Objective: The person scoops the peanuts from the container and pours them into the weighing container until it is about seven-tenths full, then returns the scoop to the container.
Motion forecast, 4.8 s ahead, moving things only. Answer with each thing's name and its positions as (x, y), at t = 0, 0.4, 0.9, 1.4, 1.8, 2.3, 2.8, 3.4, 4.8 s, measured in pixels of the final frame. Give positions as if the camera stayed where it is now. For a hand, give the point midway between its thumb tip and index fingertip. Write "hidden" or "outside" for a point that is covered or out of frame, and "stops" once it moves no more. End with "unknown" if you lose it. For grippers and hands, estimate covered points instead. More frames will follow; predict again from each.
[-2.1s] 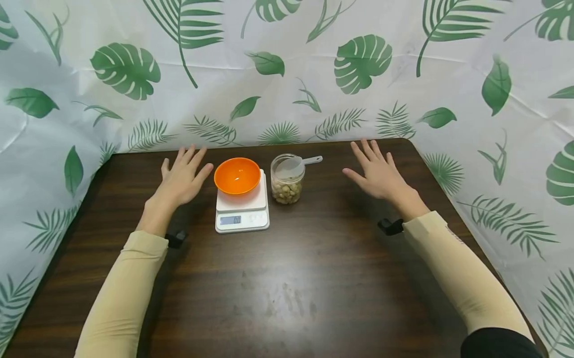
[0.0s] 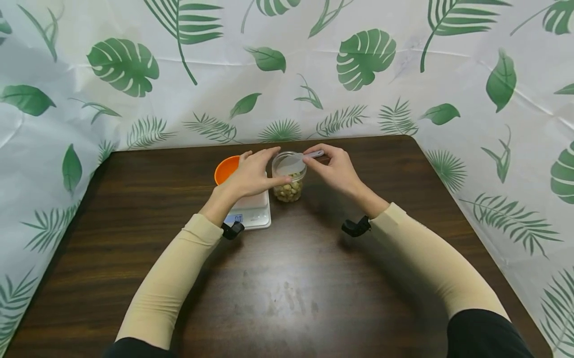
right hand: (312, 157) (312, 154) (308, 157) (310, 154) (314, 147) (314, 145) (308, 147) (301, 158) (297, 158)

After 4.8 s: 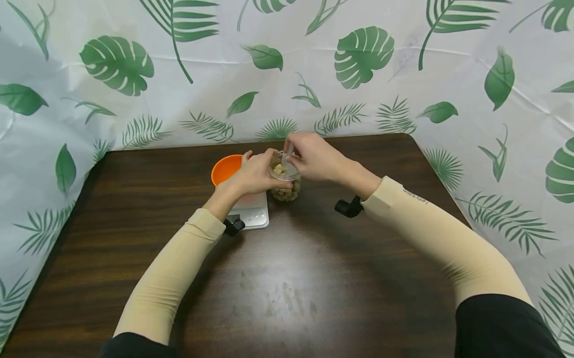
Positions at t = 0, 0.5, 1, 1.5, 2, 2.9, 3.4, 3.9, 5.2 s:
translucent plastic scoop: (288, 163) (286, 161) (287, 160) (289, 157) (291, 156) (292, 156) (294, 155) (297, 154) (305, 149)
scoopful of peanuts: hidden hidden (278, 165) (280, 163) (280, 160) (282, 160) (284, 158) (287, 156) (292, 149)
left hand: (295, 169) (296, 169) (295, 169) (295, 169) (294, 169) (295, 163) (298, 162) (298, 162) (286, 160)
right hand: (295, 158) (297, 158) (296, 155) (301, 150) (308, 147) (312, 148) (316, 149) (320, 148) (332, 143)

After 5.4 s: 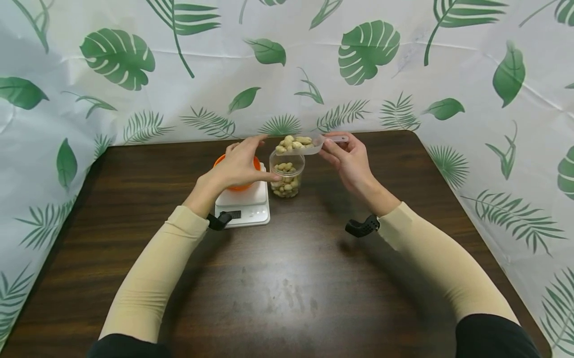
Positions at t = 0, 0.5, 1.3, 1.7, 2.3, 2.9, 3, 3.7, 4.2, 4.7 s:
translucent plastic scoop: (306, 145) (296, 143) (280, 143) (277, 143) (272, 146) (271, 148) (270, 148) (272, 145) (280, 144) (287, 142)
scoopful of peanuts: (292, 144) (281, 143) (265, 145) (265, 145) (260, 149) (250, 159) (242, 167) (238, 175) stops
left hand: (284, 156) (263, 160) (242, 167) (244, 170) (245, 171) (246, 171) (245, 171) (245, 171) (246, 170) (254, 165)
right hand: (334, 138) (324, 135) (306, 134) (304, 135) (295, 138) (291, 140) (291, 140) (294, 137) (303, 134) (311, 131)

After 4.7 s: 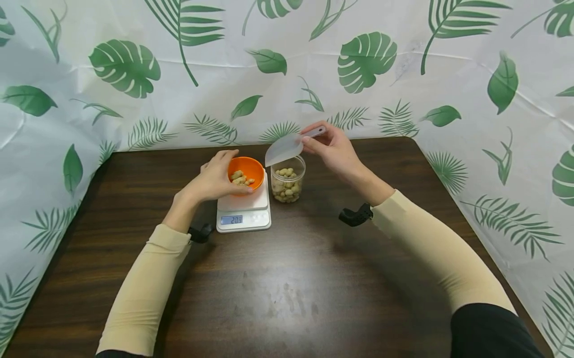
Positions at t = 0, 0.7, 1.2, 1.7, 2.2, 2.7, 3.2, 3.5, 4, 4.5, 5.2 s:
translucent plastic scoop: (288, 147) (298, 149) (298, 152) (296, 155) (291, 159) (287, 164) stops
left hand: (255, 170) (275, 166) (288, 168) (295, 168) stops
right hand: (311, 137) (318, 137) (314, 142) (308, 146) (300, 156) (294, 162) (296, 160) (295, 160) (297, 157) stops

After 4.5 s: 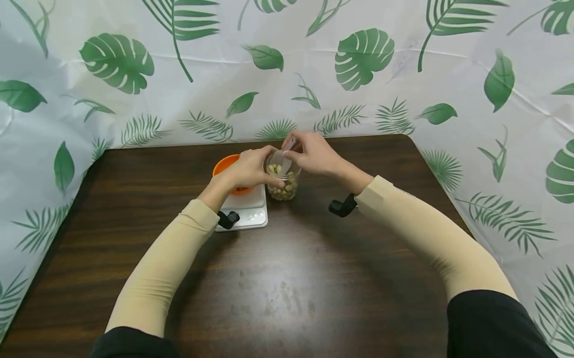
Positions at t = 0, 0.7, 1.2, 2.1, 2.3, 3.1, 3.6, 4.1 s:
translucent plastic scoop: (282, 160) (283, 159) (289, 157) (294, 155) stops
scoopful of peanuts: hidden (274, 168) (278, 165) (279, 161) (279, 160) stops
right hand: (292, 153) (295, 151) (308, 147) (318, 145) (319, 145) (319, 148) stops

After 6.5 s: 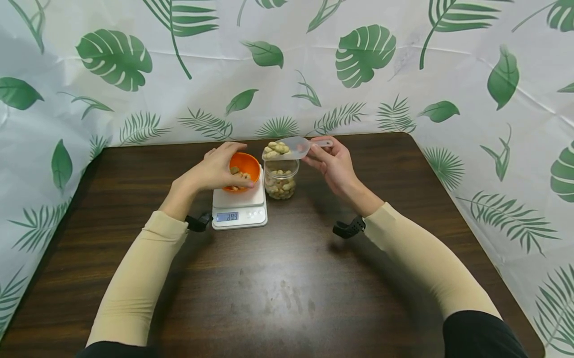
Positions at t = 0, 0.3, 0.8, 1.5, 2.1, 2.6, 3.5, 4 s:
translucent plastic scoop: (294, 148) (287, 145) (277, 145) (271, 145) (285, 140) (292, 142) (289, 155) (285, 158)
scoopful of peanuts: (275, 149) (269, 146) (260, 148) (241, 172) (240, 173) (240, 173) hidden hidden
left hand: (260, 165) (249, 165) (242, 171) (242, 171) (242, 172) (252, 165) (282, 165) (287, 166)
right hand: (321, 143) (315, 139) (302, 136) (295, 135) (309, 130) (315, 130) (303, 146) (295, 153)

